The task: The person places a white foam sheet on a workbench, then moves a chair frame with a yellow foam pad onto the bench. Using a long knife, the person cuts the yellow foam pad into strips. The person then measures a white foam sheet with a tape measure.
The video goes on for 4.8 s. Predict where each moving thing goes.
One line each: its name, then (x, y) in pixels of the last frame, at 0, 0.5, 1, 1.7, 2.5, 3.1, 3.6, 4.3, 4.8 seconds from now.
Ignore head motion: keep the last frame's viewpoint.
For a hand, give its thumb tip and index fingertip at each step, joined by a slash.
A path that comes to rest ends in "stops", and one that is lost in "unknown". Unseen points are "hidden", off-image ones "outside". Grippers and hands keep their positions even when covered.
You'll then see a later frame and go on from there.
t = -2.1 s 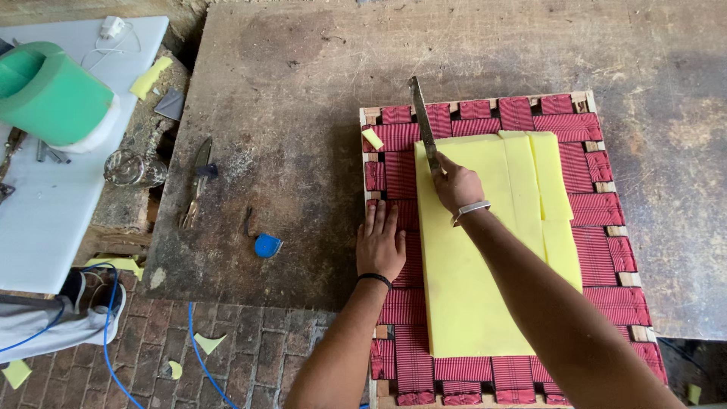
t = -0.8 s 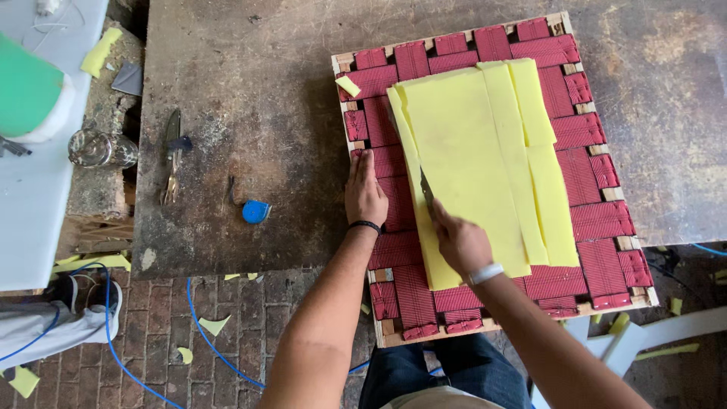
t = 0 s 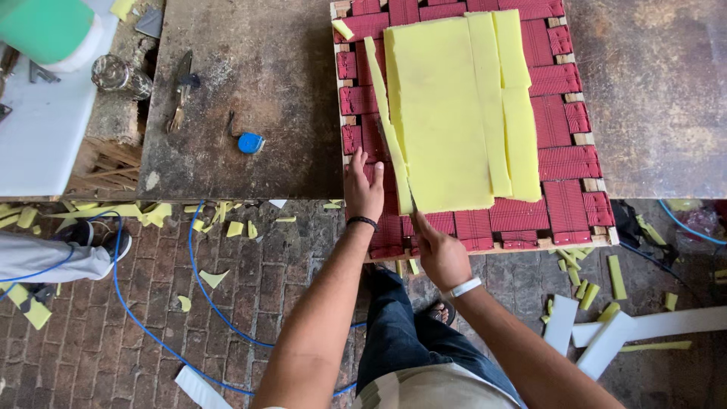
long knife blade: (413, 207) (417, 234) (579, 107) (531, 176) (367, 99) (365, 127) (444, 213) (367, 118) (363, 119)
red webbed chair frame with yellow foam pad: (463, 114) (463, 114) (463, 114) (460, 110) (454, 95) (461, 79) stops
long yellow foam strip: (386, 123) (374, 116) (296, 193) (293, 201) stops
short yellow foam strip: hidden hidden hidden hidden (376, 148) (371, 145) (319, 170) (342, 232) hidden
left hand: (380, 165)/(359, 148) (382, 185)/(363, 166) (348, 244)/(309, 222) (388, 243)/(399, 229) (362, 137)/(364, 148) (367, 141)/(365, 146) (309, 175)/(310, 176) (396, 185)/(395, 170) (395, 184)/(395, 170)
right hand: (418, 240)/(418, 214) (447, 294)/(445, 262) (556, 182)/(565, 177) (553, 241)/(555, 235) (404, 157)/(412, 146) (409, 173)/(404, 153) (505, 265)/(491, 242) (415, 159)/(402, 136) (408, 156)/(396, 135)

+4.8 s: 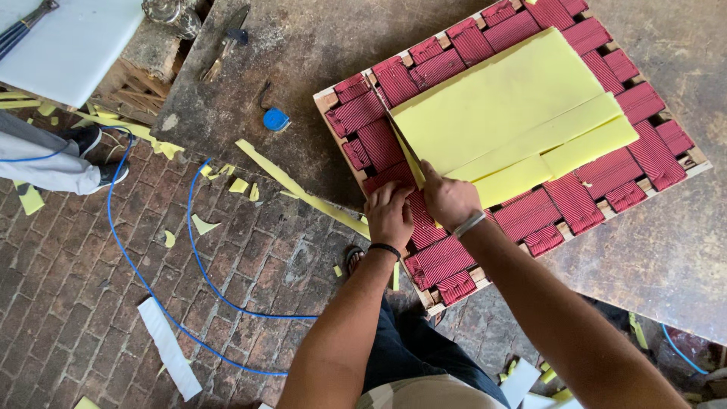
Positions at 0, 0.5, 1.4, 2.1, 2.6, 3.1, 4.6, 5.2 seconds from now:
long knife blade: (398, 131) (442, 209) (443, 220) (442, 230) (460, 226) (403, 113) (442, 178) (437, 183)
thin yellow foam offcut: hidden (427, 196) (425, 199) (412, 187) (414, 184) (324, 229) hidden hidden
left hand: (406, 204)/(411, 191) (405, 202)/(409, 189) (423, 197)/(417, 197) (409, 192)/(402, 187) (415, 190)/(415, 183) (315, 206)/(294, 198) (439, 197)/(421, 187) (429, 189)/(425, 189)
right hand: (428, 184)/(424, 159) (458, 247)/(456, 219) (455, 254)/(452, 231) (464, 282)/(461, 258) (502, 294)/(498, 269) (439, 154)/(435, 132) (466, 217)/(459, 196) (469, 249)/(467, 225)

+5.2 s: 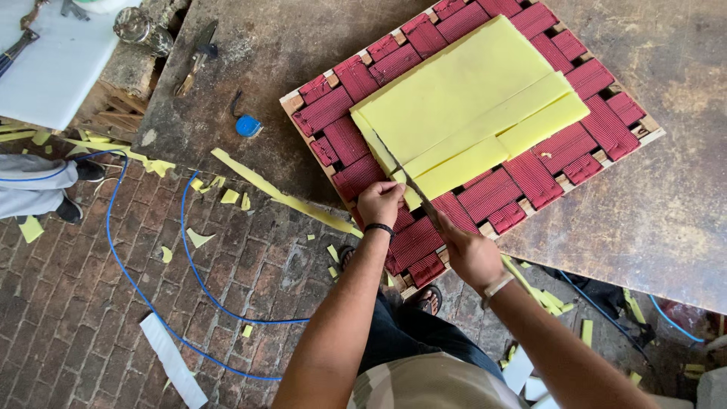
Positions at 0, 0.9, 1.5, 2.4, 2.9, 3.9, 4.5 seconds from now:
long knife blade: (407, 176) (398, 189) (467, 152) (456, 119) (455, 141) (414, 180) (385, 176)
red webbed chair frame with yellow foam pad: (470, 114) (470, 114) (470, 114) (472, 109) (484, 135) (464, 142) (464, 142)
thin yellow foam offcut: (402, 184) (355, 178) (334, 184) hidden hidden hidden hidden
tiny yellow foam scrap: hidden hidden (355, 134) hidden hidden (350, 87) hidden
left hand: (403, 184)/(400, 183) (352, 172)/(346, 171) (328, 184)/(329, 177) (433, 270)/(442, 219) (352, 262)/(391, 232) (350, 90)/(348, 76) (353, 210)/(348, 210)
right hand: (443, 237)/(439, 214) (444, 252)/(443, 227) (462, 223)/(464, 217) (504, 163)/(504, 163) (468, 201)/(476, 199) (452, 232)/(450, 229) (440, 186)/(436, 181)

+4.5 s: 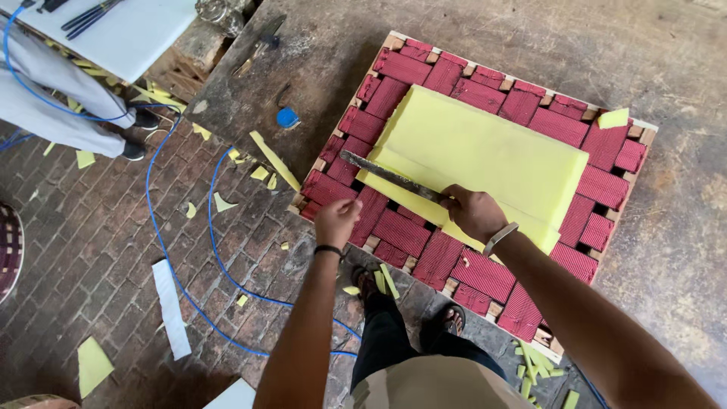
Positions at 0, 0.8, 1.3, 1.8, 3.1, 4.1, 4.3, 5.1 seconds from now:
long knife blade: (395, 178) (377, 175) (411, 188) (461, 207) (549, 264) (587, 131) (587, 137) (555, 225)
red webbed chair frame with yellow foam pad: (475, 176) (475, 176) (475, 176) (475, 176) (475, 176) (504, 171) (509, 172) (525, 155)
narrow yellow foam strip: hidden (409, 196) (406, 193) (400, 198) (423, 203) hidden hidden hidden
narrow yellow foam strip: hidden hidden (490, 236) (490, 236) (473, 227) (365, 289) (358, 290) (358, 290)
left hand: (359, 202)/(355, 201) (378, 183)/(378, 186) (369, 182)/(369, 185) (356, 190)/(356, 194) (457, 219)/(458, 213) (486, 291)/(453, 226) (482, 298)/(456, 229) (392, 173)/(389, 152)
right hand: (445, 202)/(443, 196) (434, 199)/(420, 184) (477, 217)/(458, 202) (525, 238)/(507, 220) (594, 295)/(579, 282) (613, 191)/(615, 185) (618, 194)/(617, 194) (521, 265)/(517, 263)

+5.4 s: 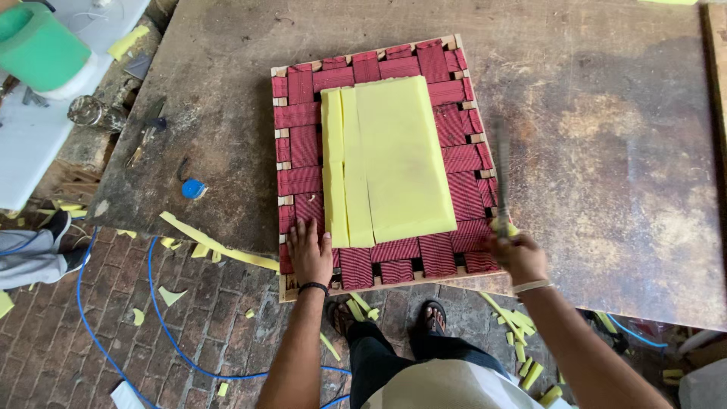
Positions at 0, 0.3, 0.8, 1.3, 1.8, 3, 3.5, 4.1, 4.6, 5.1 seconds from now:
long knife blade: (501, 182) (549, 170) (445, 166) (446, 180) (421, 180) (328, 114) (255, 191) (178, 238) (187, 227) (194, 183)
red webbed chair frame with yellow foam pad: (384, 165) (375, 166) (381, 164) (378, 161) (364, 155) stops
small yellow foam wedge: (508, 228) (546, 194) (554, 172) (554, 172) (554, 172) (554, 172) hidden hidden hidden hidden
left hand: (328, 232)/(314, 217) (328, 229)/(305, 215) (363, 258)/(339, 228) (338, 256)/(324, 231) (291, 213)/(282, 209) (237, 242)/(282, 213) (214, 273)/(245, 246) (120, 324)/(160, 290) (120, 319)/(169, 281) (167, 275)/(201, 251)
right hand: (501, 240)/(501, 232) (524, 228)/(523, 225) (462, 210)/(466, 202) (439, 238)/(462, 199) (408, 236)/(435, 198) (294, 210)/(284, 211) (234, 242)/(225, 256) (155, 283)/(141, 299) (170, 267)/(156, 285) (178, 231)/(175, 256)

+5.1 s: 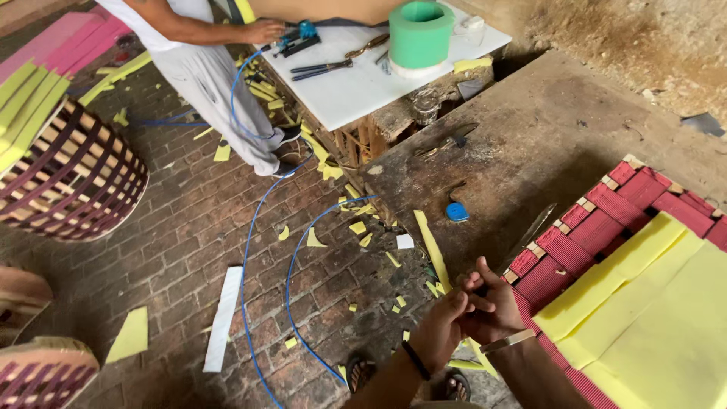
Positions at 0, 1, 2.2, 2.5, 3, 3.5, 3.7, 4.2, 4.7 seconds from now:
long knife blade: (528, 233) (485, 218) (428, 231) (426, 219) (456, 190) (468, 171) (439, 155) stops
long yellow foam strip: (435, 256) (435, 256) (435, 256) (435, 256) (435, 256) (435, 256) (435, 256) (405, 265) (443, 341)
left hand: (460, 289)/(481, 284) (347, 325)/(348, 315) (394, 294)/(424, 289) (396, 277)/(412, 261) (418, 254)/(416, 242) (416, 251)/(426, 257) (408, 236)/(416, 244) (409, 220)/(413, 229) (446, 264)/(452, 268)
right hand: (482, 256)/(473, 278) (443, 259)/(441, 264) (422, 263)/(413, 285) (410, 249)/(404, 260) (423, 234)/(417, 239) (455, 206)/(446, 211) (430, 237)/(442, 227) (401, 293)/(412, 286) (399, 371)/(428, 376)

